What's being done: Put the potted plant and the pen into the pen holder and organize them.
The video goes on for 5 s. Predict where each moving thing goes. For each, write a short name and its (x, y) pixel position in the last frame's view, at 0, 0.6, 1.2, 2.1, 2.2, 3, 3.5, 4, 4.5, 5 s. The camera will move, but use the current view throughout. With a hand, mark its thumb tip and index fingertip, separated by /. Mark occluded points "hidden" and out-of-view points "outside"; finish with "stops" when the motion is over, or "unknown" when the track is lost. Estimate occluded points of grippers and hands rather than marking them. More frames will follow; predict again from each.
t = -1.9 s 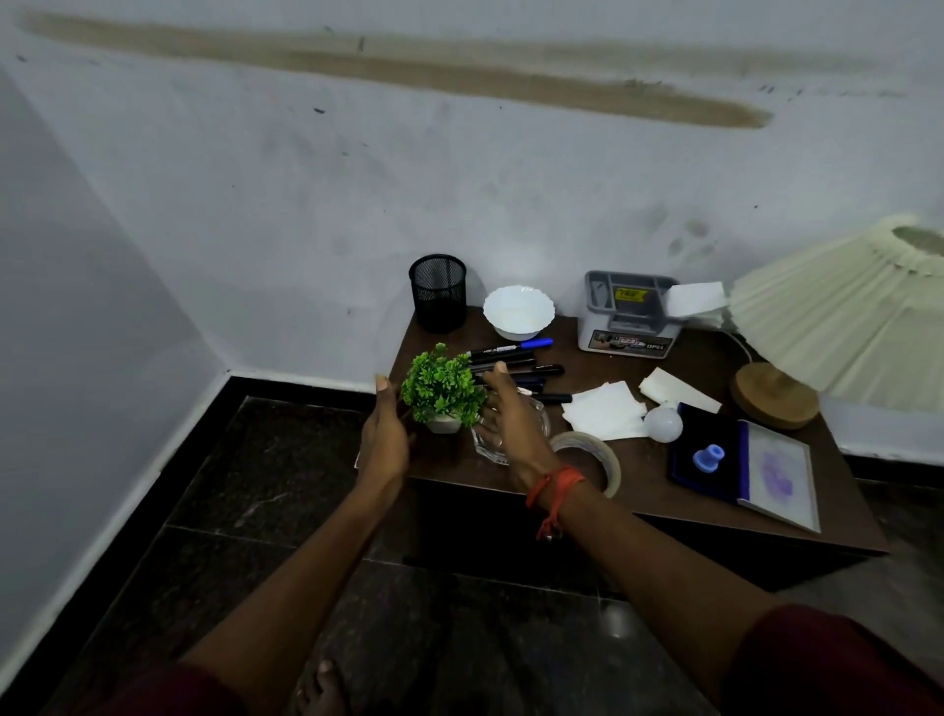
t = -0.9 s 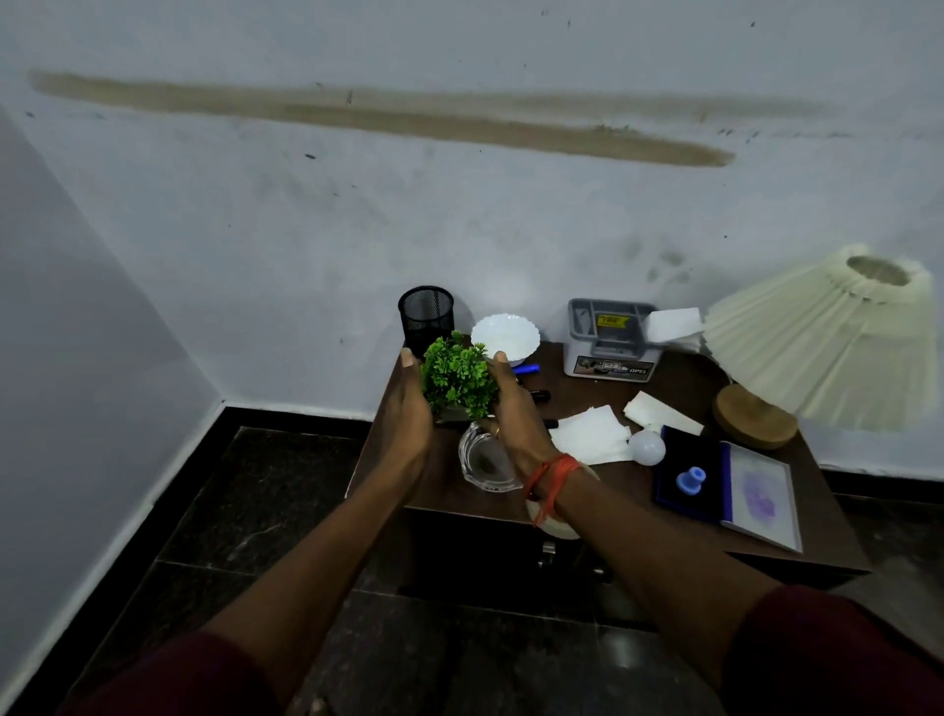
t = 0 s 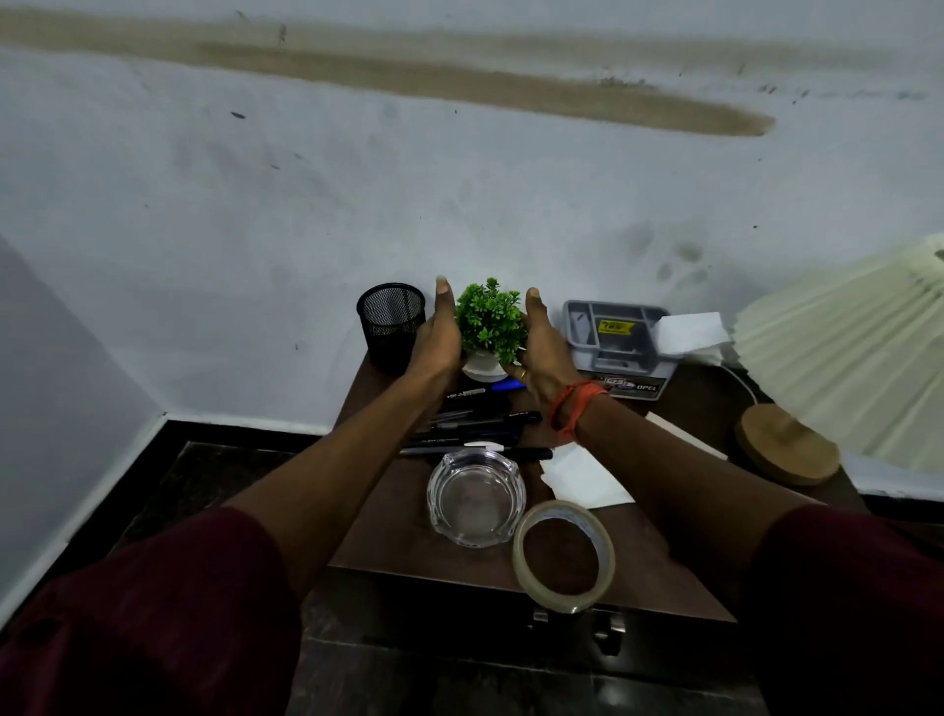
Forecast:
bunch of black and white pens: (472, 443) (472, 443) (472, 443) (472, 443) (472, 443) (495, 433) (489, 423) (484, 422) (469, 410) (431, 395)
left hand: (446, 271)/(469, 305) (448, 286)/(474, 312) (424, 296)/(449, 334) (491, 362)/(500, 418) (492, 366)/(499, 425) (489, 373)/(498, 418) (481, 364)/(500, 410) (482, 359)/(497, 403) (461, 338)/(488, 377) (410, 325)/(458, 356)
right hand: (532, 278)/(506, 309) (537, 287)/(517, 314) (560, 318)/(522, 333) (562, 404)/(526, 438) (558, 408)/(521, 444) (523, 397)/(506, 416) (511, 398)/(500, 411) (499, 400)/(490, 399) (489, 385)/(486, 375) (441, 363)/(439, 354)

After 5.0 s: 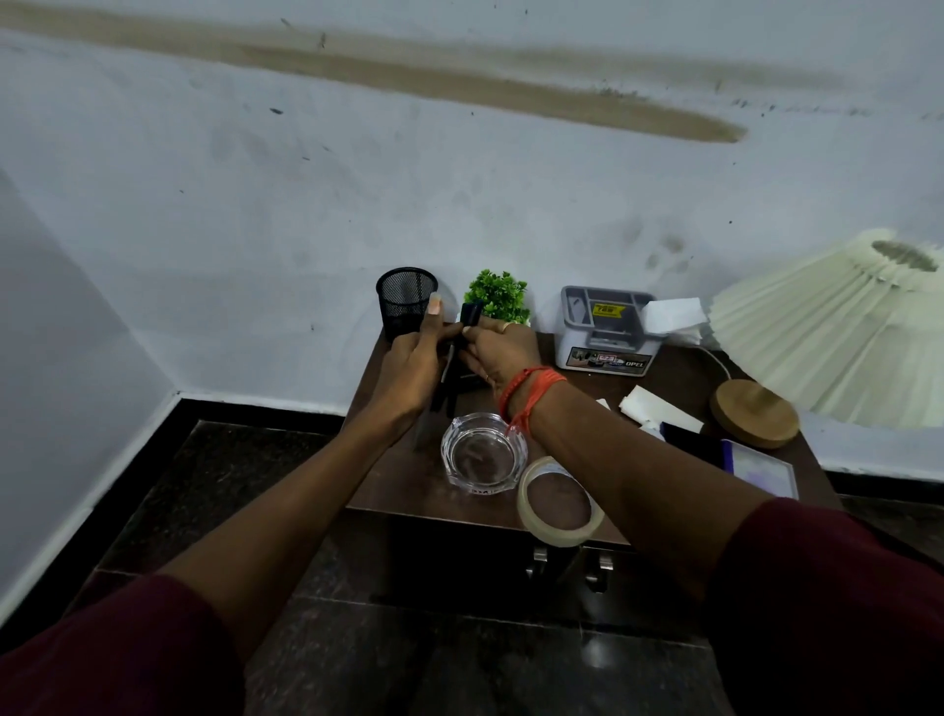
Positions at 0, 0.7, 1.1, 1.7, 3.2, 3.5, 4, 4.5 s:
bunch of black and white pens: (454, 354) (419, 354) (406, 302) (408, 201) (422, 297) (413, 275) stops
left hand: (438, 295)/(473, 327) (397, 303)/(434, 321) (378, 248)/(425, 267) (374, 150)/(416, 167) (391, 252)/(417, 258) (400, 273)/(426, 278) (440, 298)/(464, 316) (469, 311)/(481, 342)
right hand: (455, 336)/(454, 327) (423, 334)/(426, 323) (408, 282)/(411, 272) (412, 177)/(414, 162) (435, 264)/(430, 257) (467, 281)/(455, 274) (517, 325)/(505, 322) (518, 358)/(512, 364)

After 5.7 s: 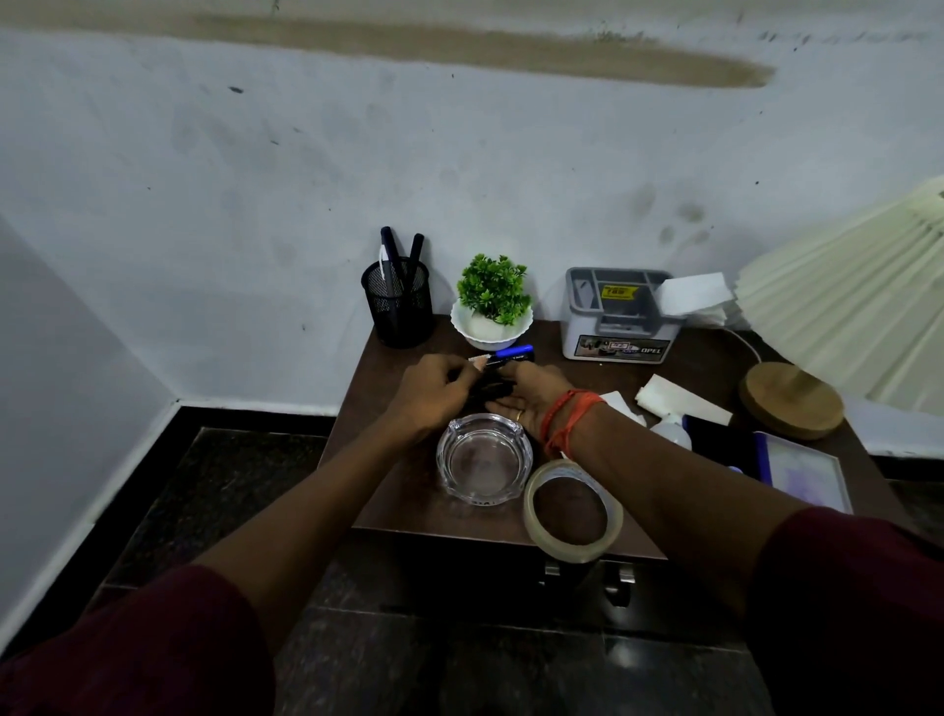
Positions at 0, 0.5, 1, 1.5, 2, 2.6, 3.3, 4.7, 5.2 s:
bunch of black pens: (490, 384) (479, 383) (465, 370) (439, 359) (415, 324) (389, 193) (400, 207) (405, 270) (405, 270)
left hand: (481, 360)/(479, 384) (477, 396)/(478, 375) (469, 392)/(466, 359) (437, 384)/(419, 335) (417, 352)/(399, 297) (388, 227)/(364, 164) (409, 231)/(379, 187) (421, 274)/(397, 231) (425, 264)/(403, 231)
right hand: (496, 374)/(488, 375) (490, 379)/(488, 377) (476, 364)/(478, 363) (445, 345)/(445, 337) (423, 310)/(422, 301) (396, 183)/(390, 170) (409, 190)/(402, 175) (418, 239)/(413, 222) (434, 245)/(432, 235)

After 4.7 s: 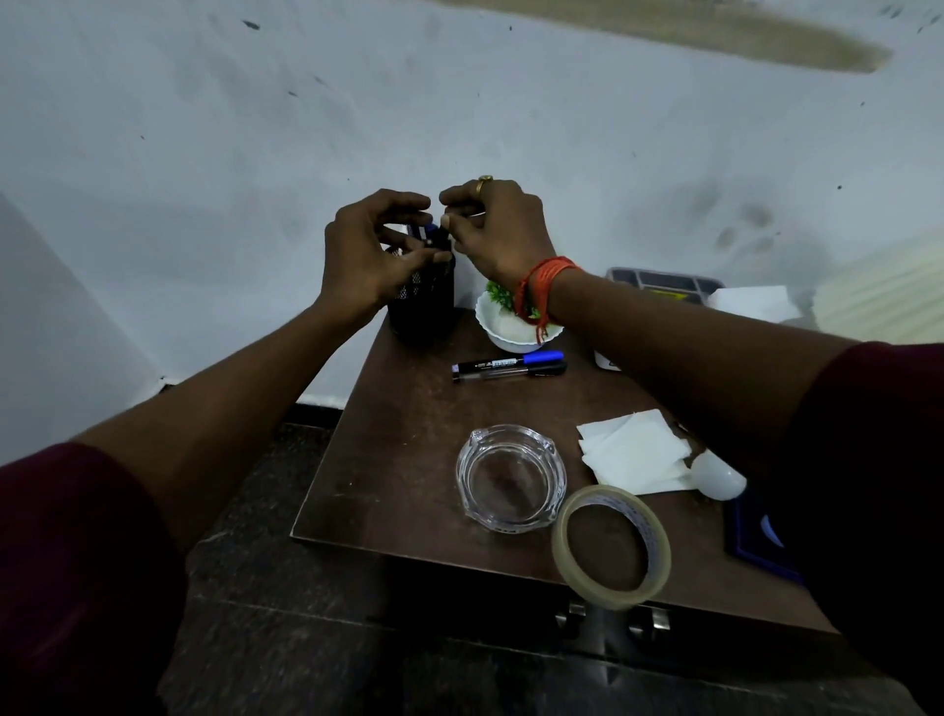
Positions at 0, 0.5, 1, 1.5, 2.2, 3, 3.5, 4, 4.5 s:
blue-capped marker with a pen: (509, 365) (509, 365) (509, 365) (509, 365) (546, 378) (517, 344) (409, 243) (392, 217) (398, 249)
left hand: (452, 260)/(427, 208) (460, 248)/(436, 208) (498, 318)/(483, 290) (491, 363)/(474, 341) (522, 408)/(518, 386) (502, 380)/(496, 356) (427, 296)/(411, 270) (409, 247)/(397, 229) (423, 269)/(402, 255)
right hand: (451, 219)/(445, 200) (471, 228)/(468, 216) (581, 323)/(577, 316) (566, 373)/(562, 373) (545, 387)/(538, 386) (517, 350)/(531, 340) (426, 256)/(425, 232) (415, 214)/(399, 190) (425, 229)/(419, 220)

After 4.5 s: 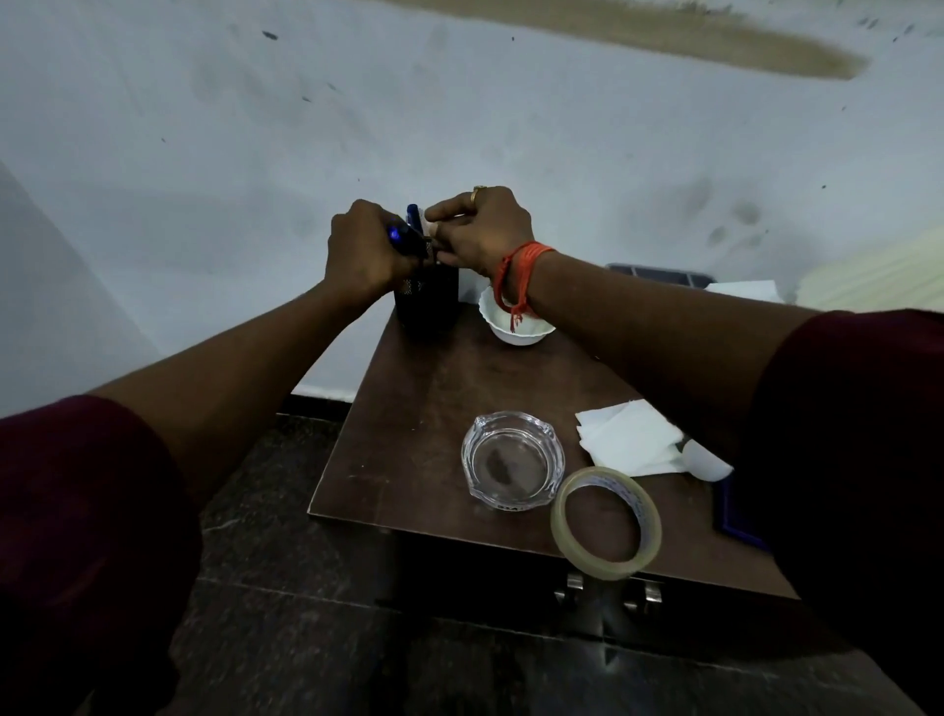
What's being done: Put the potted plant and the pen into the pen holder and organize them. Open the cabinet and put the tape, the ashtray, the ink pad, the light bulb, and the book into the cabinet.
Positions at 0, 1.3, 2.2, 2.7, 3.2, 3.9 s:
blue-capped marker with a pen: (409, 248) (413, 266) stops
dark cabinet door with metal handle: (465, 579) (465, 579) (465, 579) (465, 579) (465, 579) (459, 602)
dark cabinet door with metal handle: (711, 623) (711, 623) (711, 623) (711, 623) (711, 623) (752, 639)
left hand: (431, 266)/(411, 253) (497, 383)/(476, 371) outside (647, 664)/(631, 651) (585, 603)/(573, 605) (556, 653)/(560, 636)
right hand: (434, 229)/(427, 221) (606, 368)/(595, 361) (779, 681)/(766, 667) (749, 628)/(735, 617) (695, 626)/(671, 610) (663, 642)/(648, 618)

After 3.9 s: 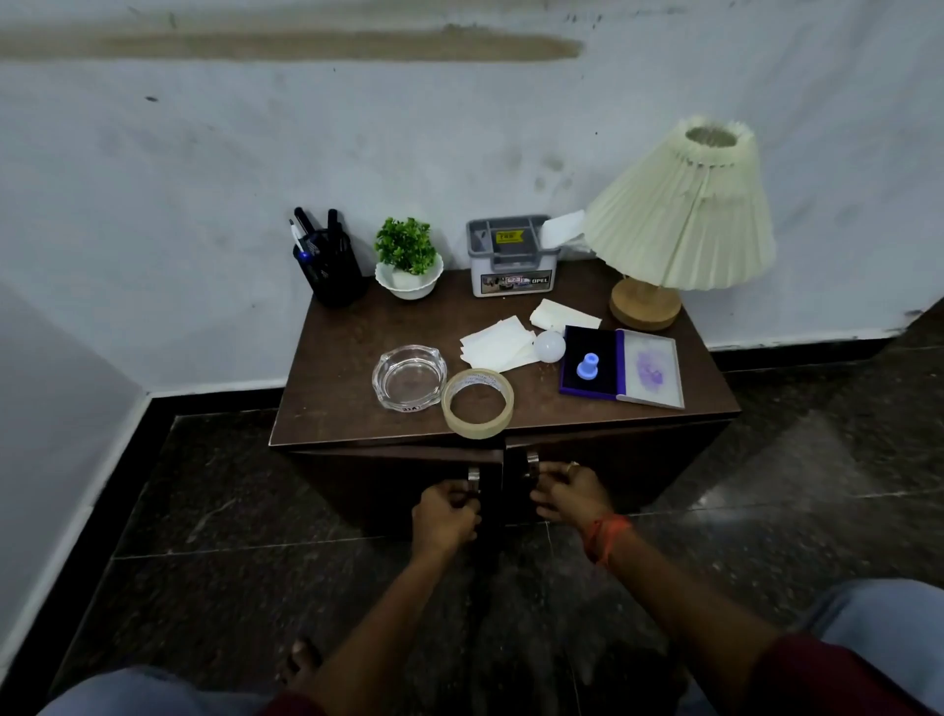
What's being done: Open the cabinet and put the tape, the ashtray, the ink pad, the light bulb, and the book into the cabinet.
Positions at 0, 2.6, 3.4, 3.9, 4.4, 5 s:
dark cabinet door with metal handle: (398, 492) (342, 574) (297, 583) (269, 589) stops
dark cabinet door with metal handle: (612, 469) (755, 580) (748, 582) (756, 561) stops
left hand: (470, 506)/(472, 495) (279, 692)/(316, 647) unknown
right hand: (543, 481)/(534, 470) (847, 616)/(837, 604) (843, 605)/(824, 606) (757, 574)/(755, 530) (582, 478)/(569, 472) (490, 421)/(487, 438)

